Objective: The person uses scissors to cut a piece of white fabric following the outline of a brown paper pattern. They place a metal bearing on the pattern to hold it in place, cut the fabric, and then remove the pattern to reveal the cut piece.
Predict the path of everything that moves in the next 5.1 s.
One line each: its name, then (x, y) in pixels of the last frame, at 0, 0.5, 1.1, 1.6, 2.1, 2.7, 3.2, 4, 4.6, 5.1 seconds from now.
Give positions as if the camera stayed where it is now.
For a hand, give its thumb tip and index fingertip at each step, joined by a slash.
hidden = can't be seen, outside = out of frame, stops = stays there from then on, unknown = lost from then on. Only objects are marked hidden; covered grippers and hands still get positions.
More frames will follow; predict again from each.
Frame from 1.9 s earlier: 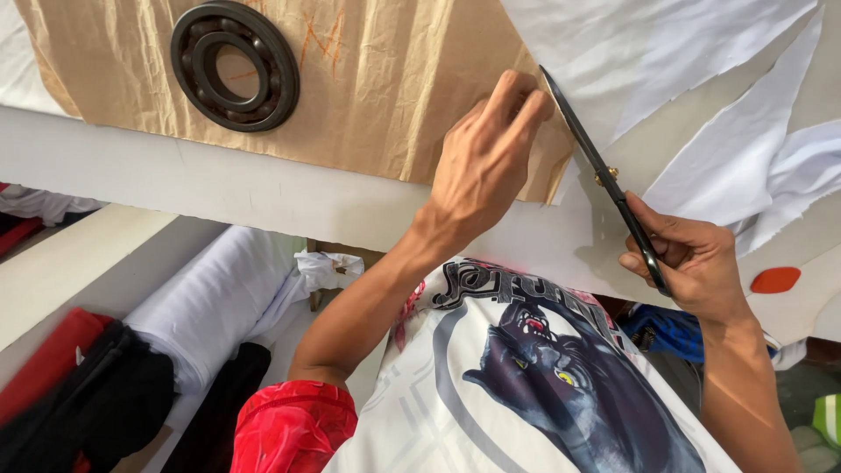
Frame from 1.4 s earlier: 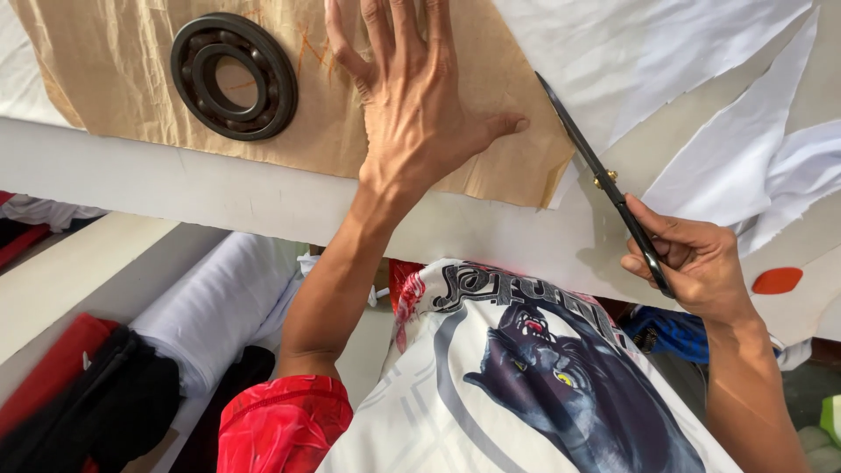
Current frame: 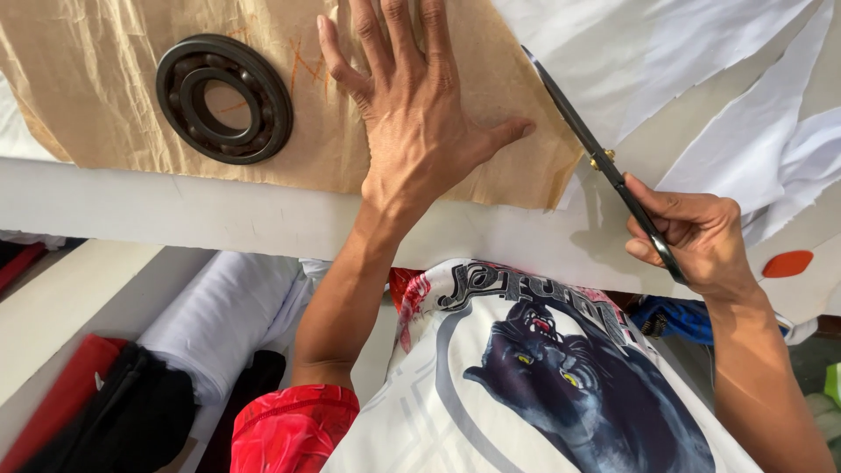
black tailor's scissors: (602, 159) (599, 147) (589, 132) (580, 116) (571, 100) (559, 85) (549, 68) (526, 32) (508, 5) outside
left hand: (531, 124)/outside (528, 123)/outside (532, 120)/outside (533, 120)/outside (530, 121)/outside (532, 124)/outside (532, 125)/outside (529, 128)/outside (536, 118)/outside (543, 88)/outside
right hand: (628, 242)/(630, 182) (629, 233)/(629, 165) (616, 223)/(618, 153) (607, 208)/(609, 137) (600, 194)/(600, 120) (588, 185)/(588, 107) (576, 171)/(579, 92) (556, 140)/(559, 57) (534, 121)/(541, 33) (515, 91)/(520, 1)

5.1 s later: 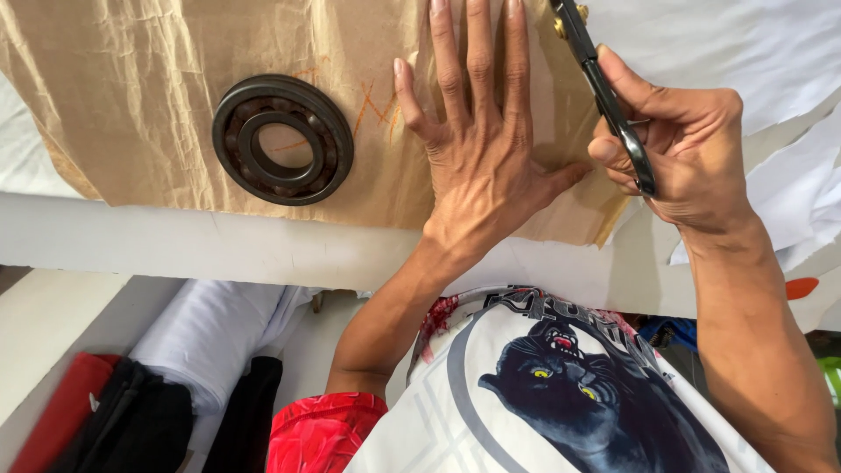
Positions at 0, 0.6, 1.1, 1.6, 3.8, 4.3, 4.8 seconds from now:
black tailor's scissors: (572, 21) outside (586, 6) (607, 21) (463, 302) (402, 255) (395, 268)
brown paper pattern: (361, 95) (361, 95) (361, 95) (361, 95) (361, 95) (361, 95) (328, 76)
left hand: (614, 139)/(513, 9) (576, 170)/(515, 8) (584, 167)/(514, 6) (584, 166)/(512, 7) outside outside outside
right hand: (590, 143)/(602, 55) (585, 109)/(590, 17) (570, 53)/outside (569, 33)/(610, 52) (489, 359)/(492, 319) (467, 301)/(428, 263) (453, 304)/(440, 281)

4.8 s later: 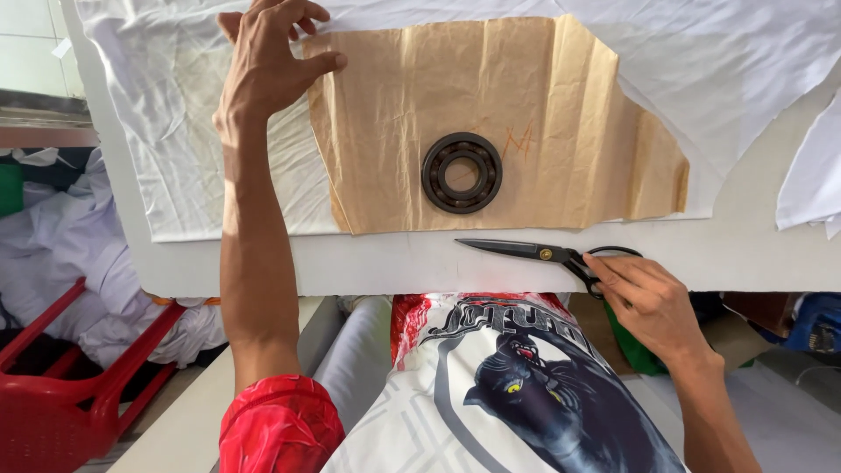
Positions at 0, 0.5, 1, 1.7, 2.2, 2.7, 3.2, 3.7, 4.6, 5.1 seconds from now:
black tailor's scissors: (548, 254) (551, 249) (551, 249) (551, 249) (551, 249) (551, 249) (550, 252) (558, 256) (712, 44) (680, 28)
brown paper pattern: (497, 125) (492, 124) (495, 144) (504, 144) (512, 140) (520, 142) (515, 146) (507, 152) (495, 141) (487, 137)
wide white fabric offcut: (729, 59) (729, 59) (729, 59) (729, 59) (705, 34) (725, 30) outside stops
left hand: (344, 65)/(325, 32) (343, 65)/(330, 11) (313, 86)/(321, 76) (417, 59)/(407, 52) (430, 89)/(445, 79) (433, 91)/(451, 80) (432, 98)/(444, 85) (429, 97)/(443, 87) (424, 90)/(439, 86) (423, 87)/(439, 84)
right hand: (600, 282)/(587, 256) (582, 70)/(602, 30) (618, 79)/(608, 72) (618, 31)/(618, 55) outside (814, 19)/(815, 5) (600, 285)/(584, 259) (608, 300)/(583, 264) (804, 82)/(757, 40) (780, 46)/(720, 13)

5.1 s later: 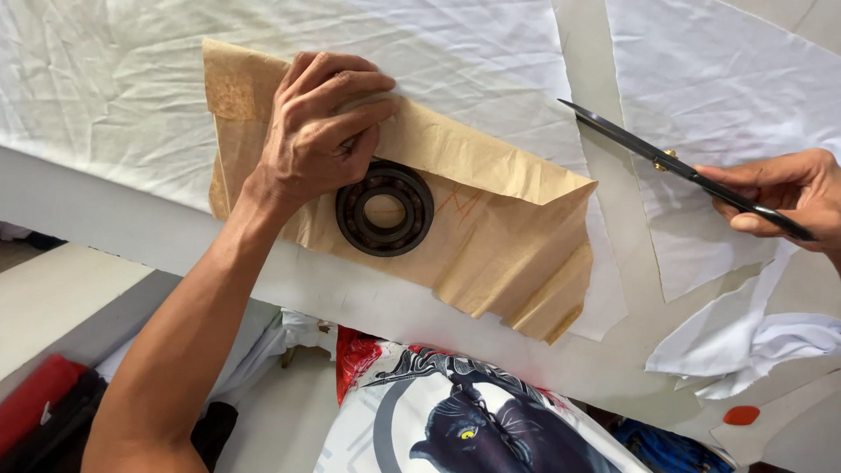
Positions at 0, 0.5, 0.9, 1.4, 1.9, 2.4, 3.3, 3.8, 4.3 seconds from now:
black tailor's scissors: (666, 160) (662, 154) (669, 155) (671, 166) (650, 151) (642, 143) (622, 133) (605, 128) (589, 119)
brown paper pattern: (431, 187) (425, 181) (421, 178) (422, 178) (416, 178) (412, 178) (404, 173) (401, 171) (392, 164)
left hand: (375, 102)/(394, 111) (375, 100)/(393, 108) (372, 100)/(392, 108) (372, 100)/(394, 107) (369, 100)/(389, 108) (369, 101)/(389, 105) (359, 100)/(380, 104) (353, 99)/(379, 103) (350, 98)/(370, 103)
right hand: (734, 229)/(705, 165) (728, 221)/(698, 158) (740, 222)/(706, 155) (744, 237)/(707, 171) (711, 223)/(683, 153) (712, 215)/(676, 144) (693, 204)/(654, 134) (674, 197)/(639, 128) (659, 193)/(625, 122)

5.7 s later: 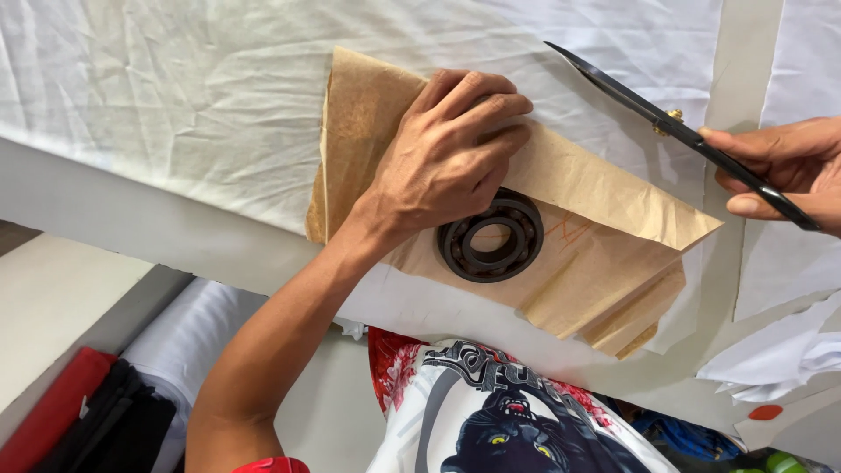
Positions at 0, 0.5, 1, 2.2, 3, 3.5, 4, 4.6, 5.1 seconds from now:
black tailor's scissors: (670, 125) (664, 120) (639, 108) (600, 84) (577, 64) (551, 51) (533, 36) (511, 25) (499, 1)
brown paper pattern: (532, 210) (524, 205) (516, 204) (501, 199) stops
left hand: (505, 129)/(516, 137) (500, 128)/(510, 136) (493, 133)/(506, 137) (488, 130)/(495, 142) (500, 140)/(502, 147) (495, 152)/(501, 153) (492, 152)/(502, 155) (498, 154)/(505, 154) (499, 152)/(502, 154)
right hand: (729, 211)/(703, 131) (726, 208)/(699, 127) (698, 195)/(678, 114) (660, 175)/(636, 86) (634, 157)/(616, 69) (608, 147)/(589, 52) (594, 127)/(568, 34) (572, 116)/(550, 17) (567, 102)/outside

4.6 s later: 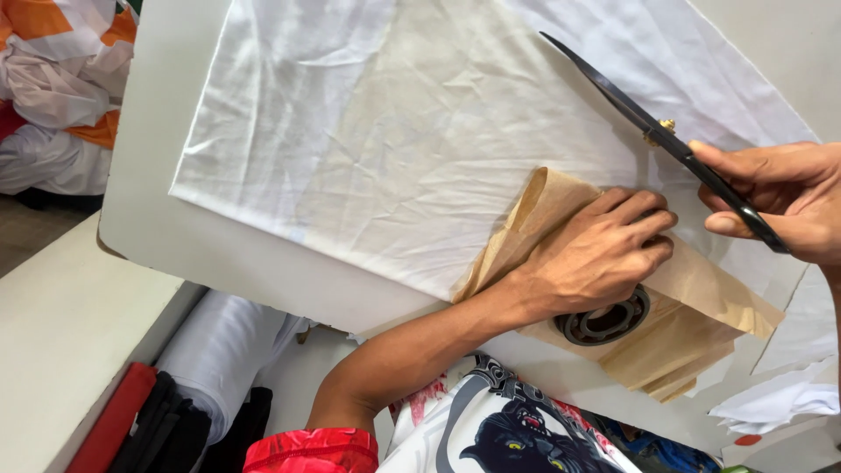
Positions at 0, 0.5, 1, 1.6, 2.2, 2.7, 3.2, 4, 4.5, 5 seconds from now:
black tailor's scissors: (660, 134) (655, 114) (640, 101) (623, 77) (599, 47) (572, 18) outside outside outside (813, 298)
brown paper pattern: (644, 289) (633, 283) (625, 282) (619, 280) (600, 288) (585, 291) (573, 296) (548, 319) (519, 326) (519, 326)
long white fabric strip: (683, 72) (683, 72) (683, 72) (683, 72) (683, 72) (683, 72) (683, 72) (683, 72) (731, 84) (600, 146)
left hand: (641, 246)/(651, 248) (645, 245)/(650, 249) (645, 242)/(649, 251) (645, 240)/(644, 253) (640, 243)/(637, 256) (641, 246)/(633, 260) (645, 252)/(649, 257) (699, 279)/(737, 268) (725, 348)/(768, 317) outside
right hand: (708, 222)/(701, 138) (708, 212)/(693, 124) (698, 200)/(681, 107) (684, 180)/(662, 87) (667, 156)/(639, 61) (644, 137)/(614, 36) (632, 114)/(598, 12) (605, 98)/outside outside (805, 366)/(784, 371)

